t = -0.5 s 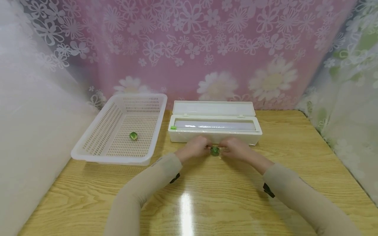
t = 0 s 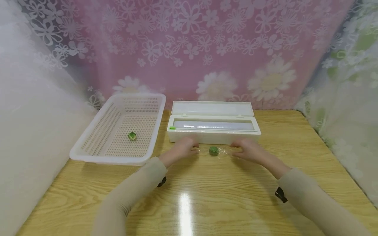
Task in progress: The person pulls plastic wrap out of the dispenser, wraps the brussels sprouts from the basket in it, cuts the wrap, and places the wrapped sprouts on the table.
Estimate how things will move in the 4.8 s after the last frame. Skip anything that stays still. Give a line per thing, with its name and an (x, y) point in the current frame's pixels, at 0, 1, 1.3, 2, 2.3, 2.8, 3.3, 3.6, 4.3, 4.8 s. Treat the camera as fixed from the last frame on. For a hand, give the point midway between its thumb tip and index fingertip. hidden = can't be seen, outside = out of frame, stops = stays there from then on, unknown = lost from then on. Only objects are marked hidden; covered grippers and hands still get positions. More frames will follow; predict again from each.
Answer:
clear plastic wrap sheet: (215, 150) (214, 152) (214, 152) (214, 156) (213, 156) (195, 154) stops
left hand: (203, 150) (190, 154) (190, 155) (187, 129) (179, 125) stops
right hand: (235, 151) (245, 153) (246, 154) (244, 151) (243, 151) (241, 148) (226, 140) (209, 133) (181, 127) (174, 128)

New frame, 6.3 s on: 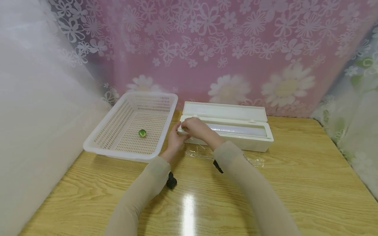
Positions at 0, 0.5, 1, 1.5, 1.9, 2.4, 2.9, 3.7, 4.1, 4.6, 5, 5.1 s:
right hand: (188, 129) (188, 130) (191, 131) (200, 130) (202, 131) (213, 132) (223, 133) (238, 135) (246, 135) (250, 136) stops

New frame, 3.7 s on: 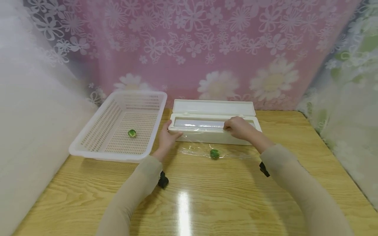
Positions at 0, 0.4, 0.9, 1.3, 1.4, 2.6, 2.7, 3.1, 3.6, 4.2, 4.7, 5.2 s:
right hand: (228, 130) (236, 130) (240, 131) (241, 131) (241, 131) (254, 131) (254, 131) (254, 131) (255, 132) (259, 133) stops

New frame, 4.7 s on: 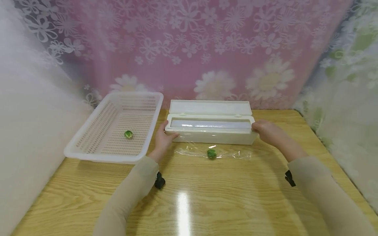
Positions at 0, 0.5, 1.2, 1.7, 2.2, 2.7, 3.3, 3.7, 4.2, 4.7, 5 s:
green brussels sprout: (211, 154) (211, 154) (211, 154) (211, 154) (212, 154) (211, 155) (213, 158) (213, 159) (214, 165) stops
clear plastic wrap sheet: (213, 151) (213, 151) (213, 151) (213, 151) (211, 150) (211, 151) (211, 150) (212, 151) (213, 154) (213, 154) (213, 159)
left hand: (177, 127) (177, 127) (183, 123) (207, 144) (210, 152) (211, 153) (212, 159) (213, 160) (215, 166) (215, 169) (217, 168)
right hand: (259, 132) (257, 131) (240, 138) (222, 150) (216, 157) (216, 157) (217, 159) (217, 160) (218, 166) stops

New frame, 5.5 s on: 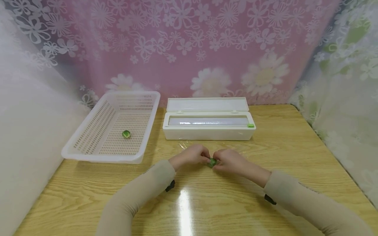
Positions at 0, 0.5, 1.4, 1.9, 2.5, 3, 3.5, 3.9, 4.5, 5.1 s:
green brussels sprout: (212, 163) (211, 160) (211, 157) (212, 155) (213, 154) (213, 153) (213, 150) (213, 148) (212, 145) (213, 144)
clear plastic wrap sheet: (211, 157) (211, 157) (211, 154) (212, 152) (213, 151) (213, 150) (213, 148) (213, 146) (212, 144) (213, 143)
left hand: (214, 161) (215, 159) (214, 158) (215, 155) (215, 155) (215, 152) (214, 150) (215, 149) (214, 143) (214, 143)
right hand: (218, 165) (217, 161) (217, 158) (217, 157) (218, 155) (219, 153) (217, 151) (217, 149) (218, 147) (218, 146)

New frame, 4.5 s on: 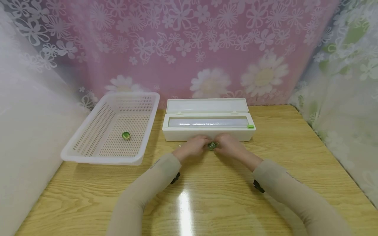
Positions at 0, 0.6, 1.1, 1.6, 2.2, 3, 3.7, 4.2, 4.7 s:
green brussels sprout: (212, 146) (212, 145) (213, 143) (208, 132) (208, 124) (200, 126) (204, 127) (206, 126) (207, 127)
clear plastic wrap sheet: (212, 145) (212, 144) (212, 143) (207, 130) (206, 121) (200, 131) (205, 135) (205, 127) (204, 124)
left hand: (214, 144) (214, 143) (214, 140) (206, 139) (209, 123) (202, 124) (205, 128) (208, 128) (210, 129)
right hand: (218, 148) (218, 147) (218, 146) (212, 136) (211, 127) (208, 129) (208, 131) (213, 132) (216, 129)

